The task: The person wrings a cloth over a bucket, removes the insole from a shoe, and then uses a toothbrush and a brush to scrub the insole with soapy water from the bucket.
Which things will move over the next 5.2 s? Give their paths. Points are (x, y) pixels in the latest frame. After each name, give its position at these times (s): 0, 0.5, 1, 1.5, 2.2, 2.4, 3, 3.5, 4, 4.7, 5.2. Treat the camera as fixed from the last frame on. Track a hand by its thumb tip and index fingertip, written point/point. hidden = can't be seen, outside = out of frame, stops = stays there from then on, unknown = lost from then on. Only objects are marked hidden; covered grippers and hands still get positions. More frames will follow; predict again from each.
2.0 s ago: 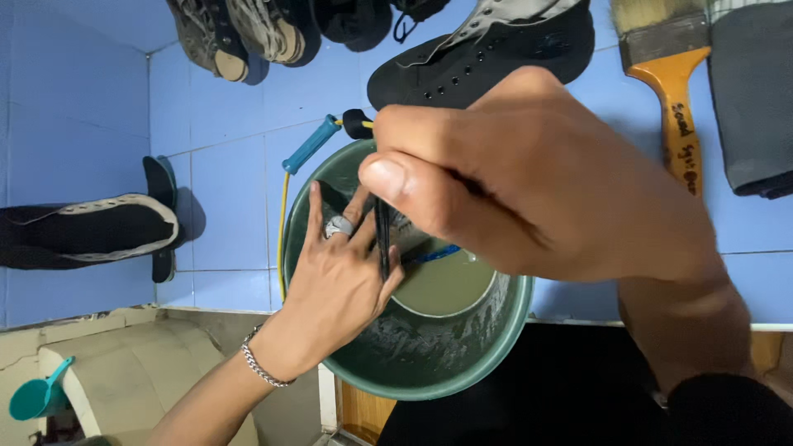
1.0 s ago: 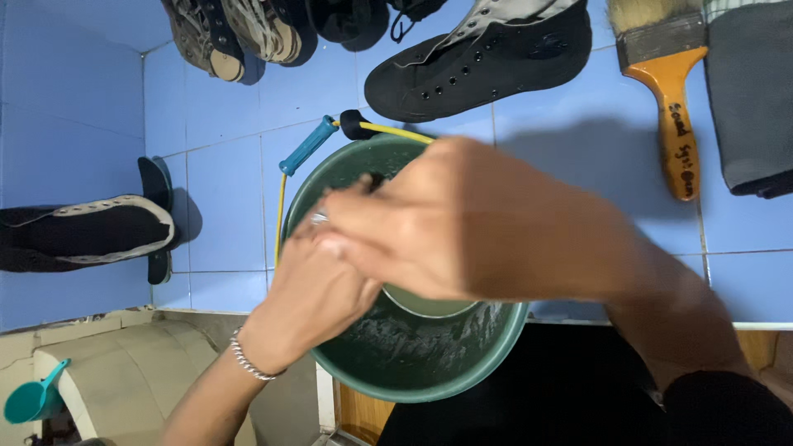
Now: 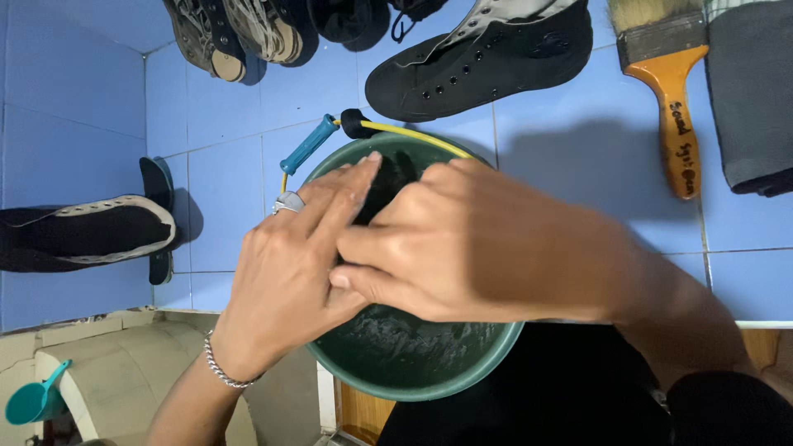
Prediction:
black shoelace: (378, 257) (381, 253) (384, 245) (371, 265) (387, 249) (390, 259) (389, 254) (388, 251) (453, 166) (408, 220) (388, 243)
left hand: (381, 265)/(376, 169) (399, 255)/(365, 272) (408, 261)/(377, 256) (387, 259)/(395, 188) (405, 264)/(387, 249) (417, 284)/(393, 235) (370, 262)/(391, 205) (391, 274)/(386, 240) (397, 271)/(366, 234) (395, 259)/(389, 210) (397, 278)/(375, 250)
right hand: (348, 280)/(397, 267) (367, 221)/(441, 217) (373, 190)/(433, 210) (354, 281)/(408, 270) (380, 187)/(444, 202) (365, 209)/(425, 213) (346, 283)/(405, 274) (405, 213)/(465, 208) (357, 257)/(404, 243) (360, 262)/(412, 253) (351, 263)/(384, 245)

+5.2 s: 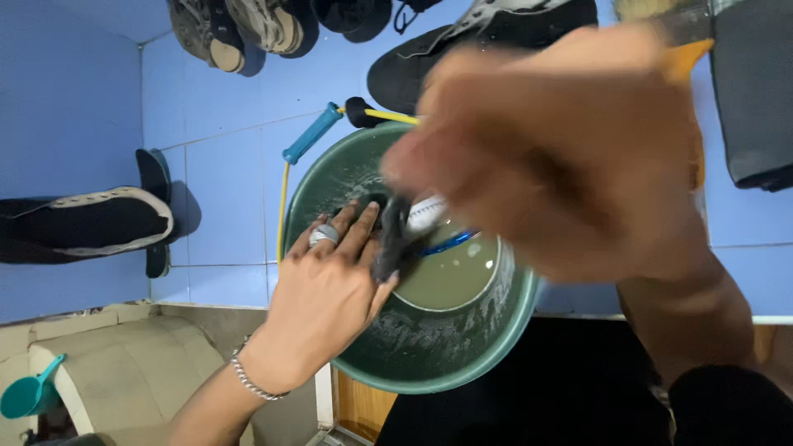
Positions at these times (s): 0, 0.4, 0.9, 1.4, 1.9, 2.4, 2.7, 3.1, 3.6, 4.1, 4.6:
black shoelace: (392, 235) hidden hidden hidden hidden (377, 260) (376, 235) (378, 238) (380, 241) (382, 245) (378, 248)
left hand: (399, 272)/(376, 243) (405, 271)/(364, 157) (382, 261)/(384, 217) (407, 268)/(370, 236) (384, 254)/(398, 186) (398, 264)/(374, 273) (398, 256)/(372, 244) (420, 275)/(369, 147) (393, 258)/(394, 218) (405, 256)/(380, 242) (410, 280)/(374, 168)
right hand: (358, 252)/(390, 235) (343, 286)/(377, 276) (357, 257)/(391, 238) (338, 231)/(422, 228) (357, 264)/(416, 266) (348, 202)/(445, 203) (343, 215)/(438, 208) (345, 271)/(414, 254) (342, 258)/(407, 243) (343, 218)/(441, 208) (333, 283)/(361, 261)

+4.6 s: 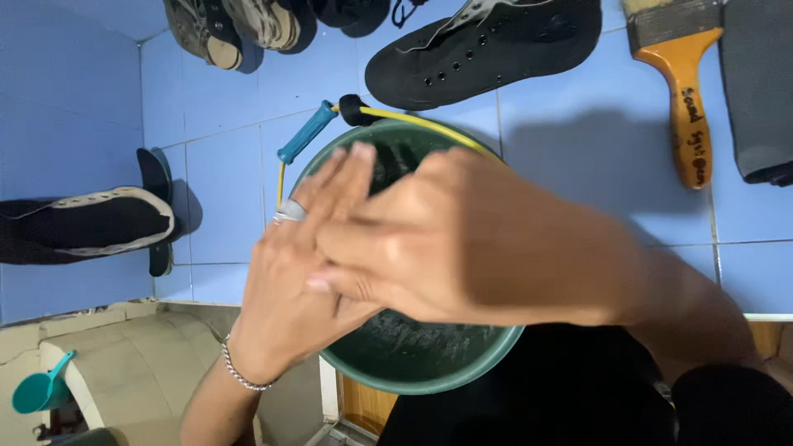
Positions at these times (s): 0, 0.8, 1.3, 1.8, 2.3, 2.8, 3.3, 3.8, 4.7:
left hand: (406, 281)/(368, 168) (386, 257)/(350, 256) (387, 271)/(360, 242) (396, 277)/(397, 196) (362, 304)/(390, 178) (410, 274)/(358, 159) (381, 294)/(403, 247) (364, 251)/(369, 254) (369, 266)/(357, 231)
right hand: (326, 287)/(355, 264) (359, 205)/(432, 197) (324, 260)/(422, 241) (337, 322)/(366, 278) (318, 288)/(443, 252) (334, 330)/(354, 265) (320, 308)/(371, 262) (309, 271)/(407, 239) (324, 275)/(370, 251)

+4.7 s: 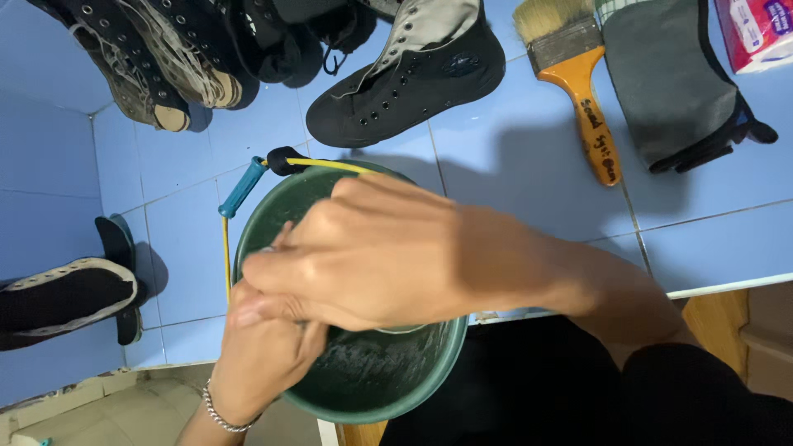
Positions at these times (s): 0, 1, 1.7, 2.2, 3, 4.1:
left hand: (327, 297)/(312, 266) (368, 329)/(312, 205) (369, 262)/(306, 212) (246, 387)/(285, 230) (303, 244)/(306, 305) (343, 284)/(346, 207)
right hand: (258, 314)/(307, 285) (268, 300)/(315, 280) (184, 423)/(286, 343) (238, 331)/(290, 289) (219, 210)/(321, 205) (220, 381)/(285, 317)

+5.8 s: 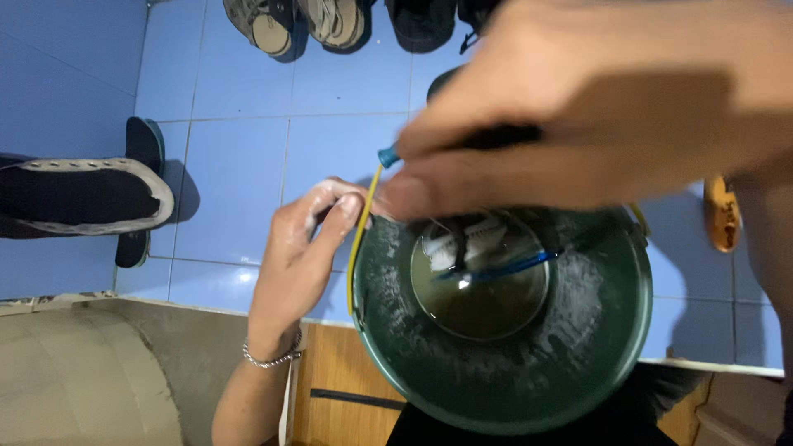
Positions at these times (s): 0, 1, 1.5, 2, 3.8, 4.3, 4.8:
black shoelace: (456, 238) (364, 206) (359, 226) (359, 207) (289, 74) stops
green bucket with yellow handle: (498, 291) (498, 291) (498, 291) (498, 291) (492, 315) (492, 304) (464, 296)
left hand: (356, 203)/(378, 222) (390, 243)/(352, 265) (393, 247)/(349, 279) (384, 238)/(349, 266) unknown
right hand: (469, 91)/(569, 81) (314, 171)/(365, 223) (314, 194)/(399, 225) (298, 163)/(371, 181) (695, 315)/(666, 298) (664, 290)/(609, 279) (626, 320)/(565, 304)

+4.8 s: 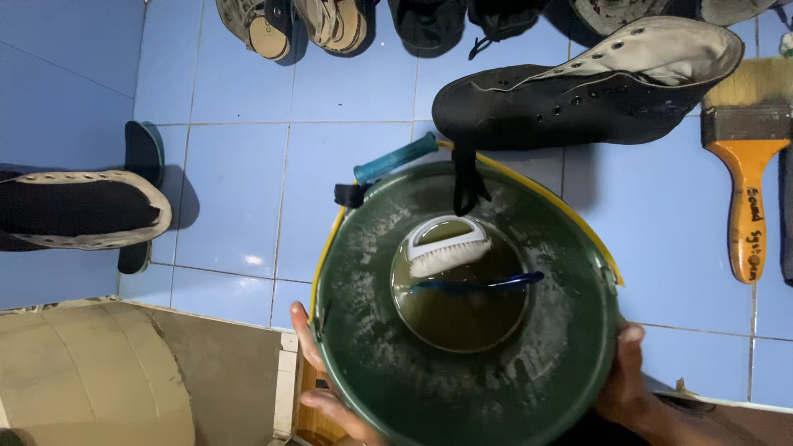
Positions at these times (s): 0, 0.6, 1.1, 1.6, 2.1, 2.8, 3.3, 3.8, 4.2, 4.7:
green bucket with yellow handle: (466, 305) (350, 240) (319, 206) (322, 209) stops
black high-top sneaker without laces: (591, 95) (591, 95) (591, 95) (591, 95) (591, 95) (593, 96) (590, 137) (606, 275) (619, 270) (590, 264)
right hand: (637, 337)/(573, 315) (464, 316)/(464, 238) (423, 280)/(428, 202) (440, 280)/(441, 202) (634, 287)/(636, 160) (776, 74)/(682, 59) (754, 115)/(673, 116) (768, 288)/(699, 287) (750, 318)/(687, 309) (657, 366)/(626, 320)

